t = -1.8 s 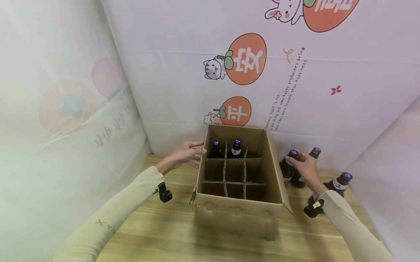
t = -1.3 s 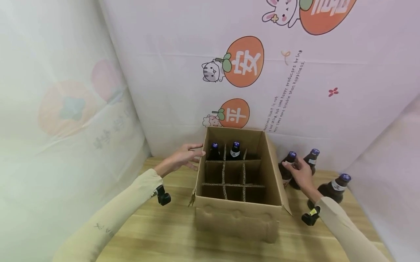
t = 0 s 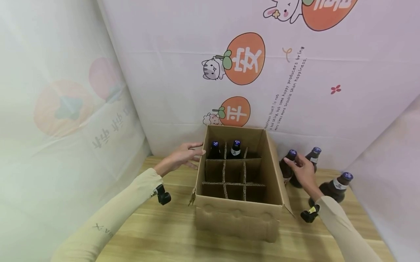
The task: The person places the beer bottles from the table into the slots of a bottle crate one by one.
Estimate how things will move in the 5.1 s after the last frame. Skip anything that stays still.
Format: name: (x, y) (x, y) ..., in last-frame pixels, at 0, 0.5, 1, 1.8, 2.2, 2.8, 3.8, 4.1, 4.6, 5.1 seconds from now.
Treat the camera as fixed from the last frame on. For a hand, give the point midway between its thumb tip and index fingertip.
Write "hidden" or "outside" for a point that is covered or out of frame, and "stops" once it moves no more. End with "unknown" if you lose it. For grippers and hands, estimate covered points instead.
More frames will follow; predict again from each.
brown beer bottle with blue cap: (286, 167) (287, 167) (287, 169) (290, 170) (292, 170) (297, 166) (305, 150) (303, 148) (299, 142) (292, 136)
right hand: (294, 162) (292, 162) (293, 157) (302, 159) (300, 155) (308, 146) (318, 125) (317, 123) (313, 116) (304, 109)

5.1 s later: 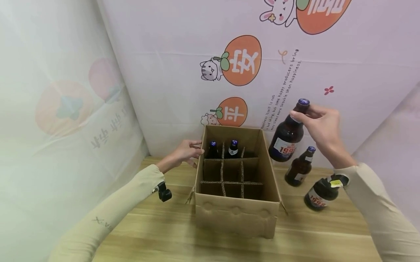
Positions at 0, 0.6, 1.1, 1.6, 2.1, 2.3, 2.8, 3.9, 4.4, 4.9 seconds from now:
brown beer bottle with blue cap: (287, 135) (282, 126) (256, 135) (241, 147) (228, 152) (226, 149) (219, 150) (213, 161) (212, 166) (211, 170)
right hand: (299, 109) (292, 99) (263, 106) (242, 120) (231, 126) (229, 125) (225, 124) (215, 141) (213, 152) (214, 167)

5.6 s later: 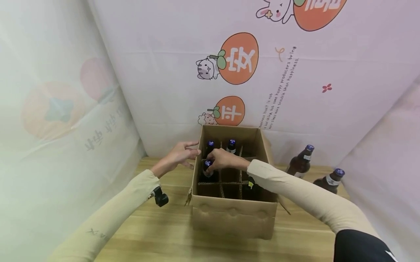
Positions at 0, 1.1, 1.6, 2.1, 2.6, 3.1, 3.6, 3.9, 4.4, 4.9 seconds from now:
right hand: (211, 169) (216, 165) (226, 158) (231, 151) (247, 142) (266, 135) (278, 138) (288, 140) (301, 141) (311, 149)

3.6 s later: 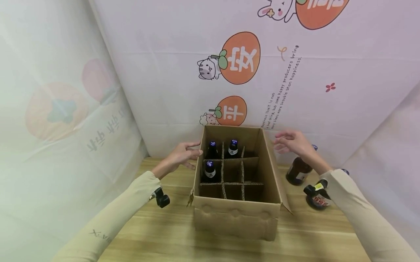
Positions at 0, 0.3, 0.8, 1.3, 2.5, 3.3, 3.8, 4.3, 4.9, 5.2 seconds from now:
brown beer bottle with blue cap: (300, 170) (300, 170) (300, 170) (298, 167) (291, 167) (293, 169) (297, 171) (301, 175) (302, 172) (305, 170)
right hand: (281, 138) (291, 140) (304, 141) (314, 149) (300, 154) (298, 154) (296, 155) (297, 155) (301, 149) (304, 144)

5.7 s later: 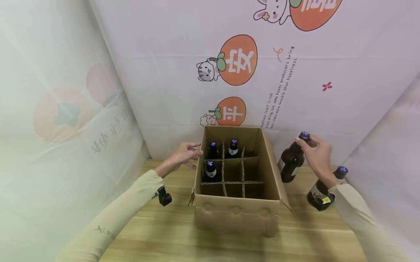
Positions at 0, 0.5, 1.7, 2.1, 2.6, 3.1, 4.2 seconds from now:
brown beer bottle with blue cap: (291, 159) (295, 152) (295, 138) (290, 133) (288, 126) (272, 129) (236, 150)
right hand: (301, 138) (307, 128) (309, 110) (304, 104) (306, 94) (286, 97) (240, 120)

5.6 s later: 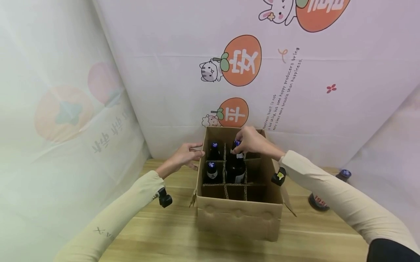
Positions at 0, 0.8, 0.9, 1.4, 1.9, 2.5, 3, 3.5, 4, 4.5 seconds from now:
right hand: (241, 151) (237, 167) (237, 166) (236, 166) (240, 160) (248, 155) (257, 150) (271, 146) (285, 146) (306, 148)

